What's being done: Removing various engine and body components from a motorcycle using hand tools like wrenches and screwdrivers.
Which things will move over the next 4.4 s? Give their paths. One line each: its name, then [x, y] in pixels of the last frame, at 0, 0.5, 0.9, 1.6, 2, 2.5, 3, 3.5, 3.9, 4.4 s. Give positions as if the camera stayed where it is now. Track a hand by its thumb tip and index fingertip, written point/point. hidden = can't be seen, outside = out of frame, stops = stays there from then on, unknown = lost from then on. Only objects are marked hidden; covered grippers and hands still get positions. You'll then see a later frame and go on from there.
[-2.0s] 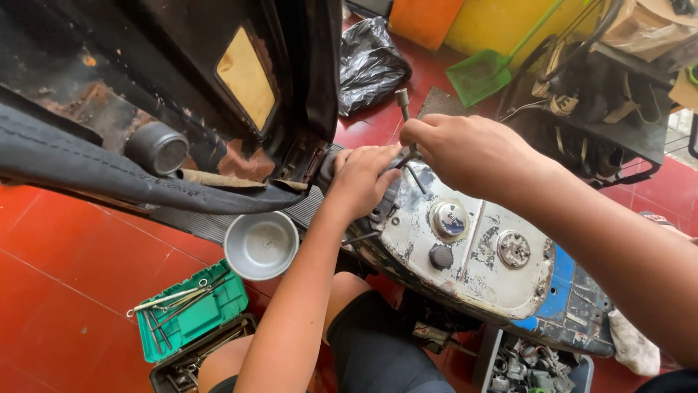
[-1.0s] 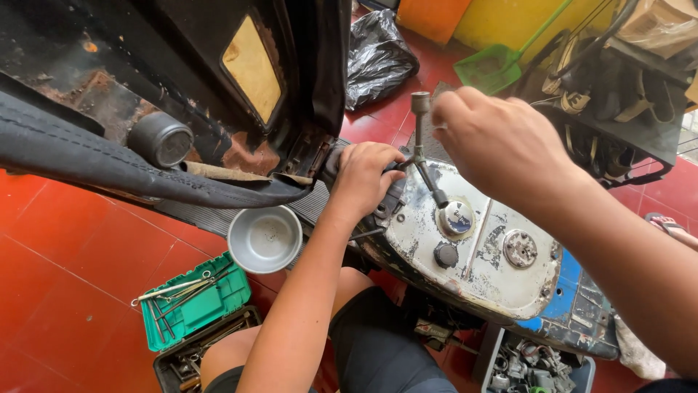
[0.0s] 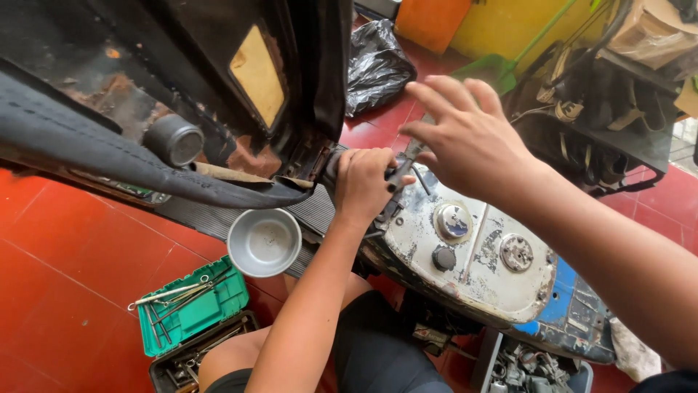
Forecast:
Y-shaped metal socket wrench: [405, 168] [407, 146] [423, 153] [412, 163] [428, 162] [415, 167] [423, 174] [419, 149] [424, 157] [444, 146]
left hand: [416, 182]/[393, 167] [409, 186]/[397, 166] [406, 179]/[397, 168] [404, 182]/[393, 173] [395, 182]/[403, 163] [401, 186]/[400, 160] [412, 184]/[394, 169] [412, 185]/[393, 172] [405, 181]/[402, 165] [405, 182]/[406, 156]
right hand: [426, 161]/[415, 130] [425, 167]/[414, 170] [442, 145]/[469, 143] [404, 167]/[423, 91] [430, 170]/[414, 178] [426, 154]/[405, 168] [417, 162]/[413, 135] [434, 160]/[442, 161] [439, 109]/[435, 37] [405, 164]/[426, 173]

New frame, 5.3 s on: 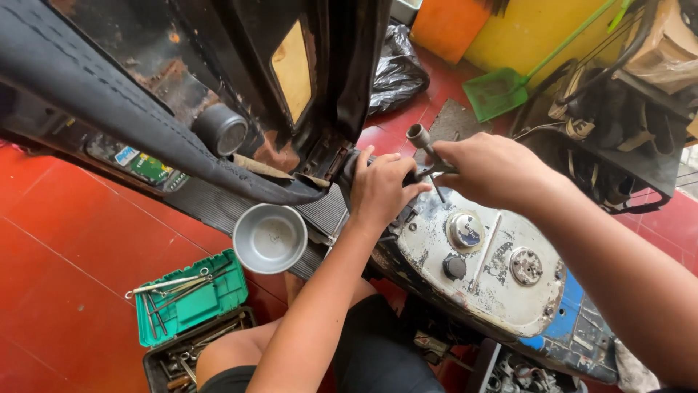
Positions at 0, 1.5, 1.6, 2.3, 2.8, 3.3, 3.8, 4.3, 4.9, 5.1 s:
Y-shaped metal socket wrench: [438, 163] [449, 170] [451, 165] [449, 170] [440, 173] [440, 161] [437, 152] [447, 160] [517, 209] [494, 219]
small metal bolt: hidden hidden hidden hidden hidden hidden hidden hidden [454, 217] [471, 225]
left hand: [422, 191]/[411, 173] [413, 196]/[416, 154] [414, 191]/[421, 159] [418, 186]/[421, 168] [422, 191]/[412, 167] [421, 184]/[409, 174] [418, 189]/[419, 170] [419, 183]/[406, 173] [453, 223]/[454, 200] [469, 221]/[479, 211]
right hand: [443, 183]/[442, 167] [444, 180]/[427, 178] [452, 175]/[423, 169] [446, 176]/[425, 172] [448, 179]/[432, 174] [443, 186]/[449, 142] [467, 169]/[420, 172] [418, 162]/[448, 125] [513, 210]/[503, 194] [479, 227]/[468, 220]

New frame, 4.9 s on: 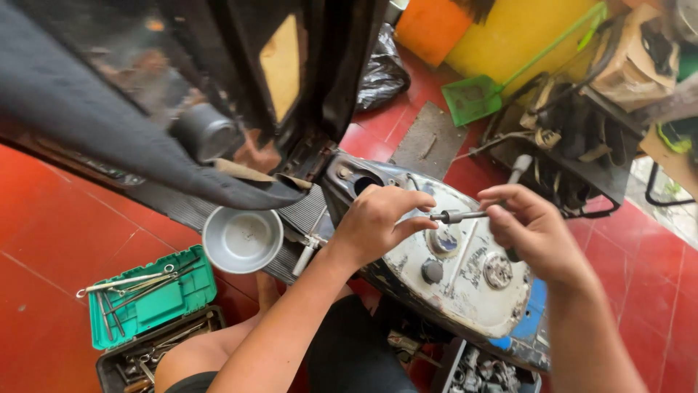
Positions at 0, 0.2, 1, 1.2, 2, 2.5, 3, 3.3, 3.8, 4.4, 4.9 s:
Y-shaped metal socket wrench: [496, 210] [474, 218] [474, 221] [469, 221] [411, 226] [413, 210] [416, 219] [413, 218] [361, 204] [368, 201] [364, 199]
small metal bolt: [435, 217] [452, 226] [412, 204] [417, 204] [475, 245] hidden hidden hidden hidden hidden [424, 199]
left hand: [435, 224]/[436, 200] [452, 224]/[461, 213] [411, 189]/[425, 197] [420, 190]/[429, 197] [458, 255]/[468, 231] [463, 229]/[462, 207] [448, 244]/[462, 224] [450, 240]/[465, 219] [407, 223]/[407, 205] [416, 220]/[414, 201] [421, 207]/[412, 193]
right hand: [492, 211]/[483, 194] [458, 227]/[448, 220] [433, 214]/[433, 205] [441, 214]/[430, 207] [485, 245]/[470, 238] [466, 204]/[477, 249] [468, 221]/[477, 260] [480, 220]/[478, 256] [424, 214]/[427, 228] [425, 210]/[418, 223] [425, 204]/[415, 190]

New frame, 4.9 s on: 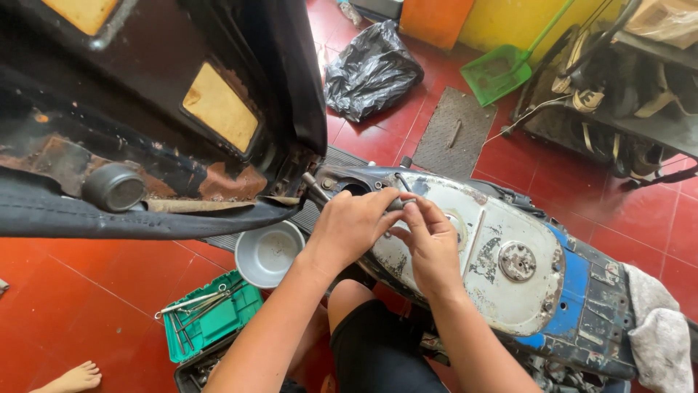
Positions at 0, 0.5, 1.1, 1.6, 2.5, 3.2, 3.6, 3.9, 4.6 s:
Y-shaped metal socket wrench: [347, 211] [356, 221] [360, 231] [346, 224] [341, 224] [343, 222] [341, 225] [338, 217] [336, 216]
small metal bolt: [410, 202] [409, 216] [406, 238] [400, 225] [391, 251] [396, 239] hidden hidden hidden
left hand: [402, 212]/[396, 198] [417, 210]/[415, 181] [405, 252]/[394, 218] [389, 236]/[385, 213] [396, 252]/[379, 231] [390, 237]/[381, 223] [395, 226]/[385, 212] [396, 218]/[392, 202] [398, 215]/[391, 202]
right hand: [410, 207]/[401, 194] [432, 204]/[420, 199] [429, 244]/[406, 224] [395, 237]/[391, 215] [406, 261]/[422, 231] [394, 254]/[404, 240] [404, 231]/[400, 207] [404, 208]/[408, 210] [404, 202]/[405, 198]

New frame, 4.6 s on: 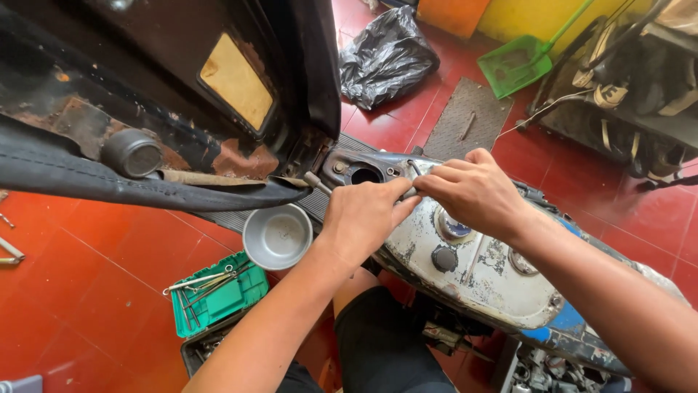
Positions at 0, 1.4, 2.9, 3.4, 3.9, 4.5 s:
Y-shaped metal socket wrench: [351, 200] [354, 207] [352, 228] [389, 238] [458, 203] [484, 219]
left hand: [414, 200]/[407, 189] [409, 213]/[400, 202] [384, 187]/[381, 175] [391, 187]/[381, 175] [388, 190]/[398, 169] [359, 247]/[355, 231]
right hand: [420, 188]/[421, 184] [419, 204]/[417, 202] [411, 214]/[404, 201] [389, 260]/[393, 210] [454, 201]/[434, 188] [474, 221]/[473, 209]

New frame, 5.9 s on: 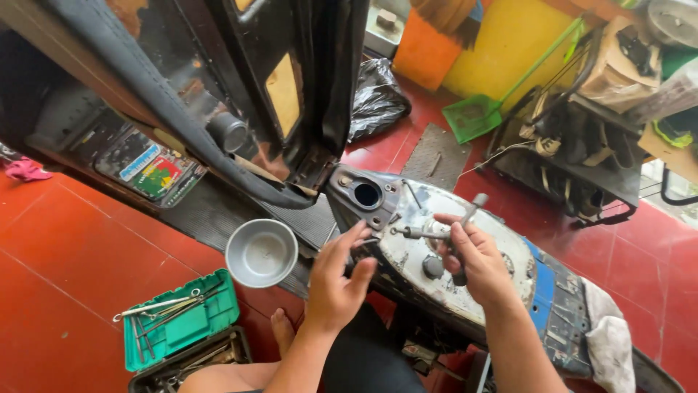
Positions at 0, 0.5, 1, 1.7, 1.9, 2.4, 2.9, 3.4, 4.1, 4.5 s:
Y-shaped metal socket wrench: [454, 234] [423, 235] [358, 161] [345, 176] [352, 167] [347, 167] [341, 168] [344, 154] [359, 171] [349, 164]
left hand: [378, 262]/[364, 225] [415, 233]/[409, 213] [352, 205]/[326, 182] [331, 209]/[312, 178] [322, 223]/[284, 183] [326, 182]/[328, 184] [354, 204]/[350, 177] [377, 195]/[374, 180] [339, 168]/[342, 172] [354, 183]/[342, 165]
right hand: [456, 226]/[438, 217] [426, 241]/[403, 218] [352, 179]/[372, 169] [345, 187]/[369, 179] [351, 185]/[380, 172] [352, 166]/[366, 168] [316, 188]/[327, 161] [340, 171]/[361, 100] [356, 180]/[372, 174] [338, 166]/[354, 160]

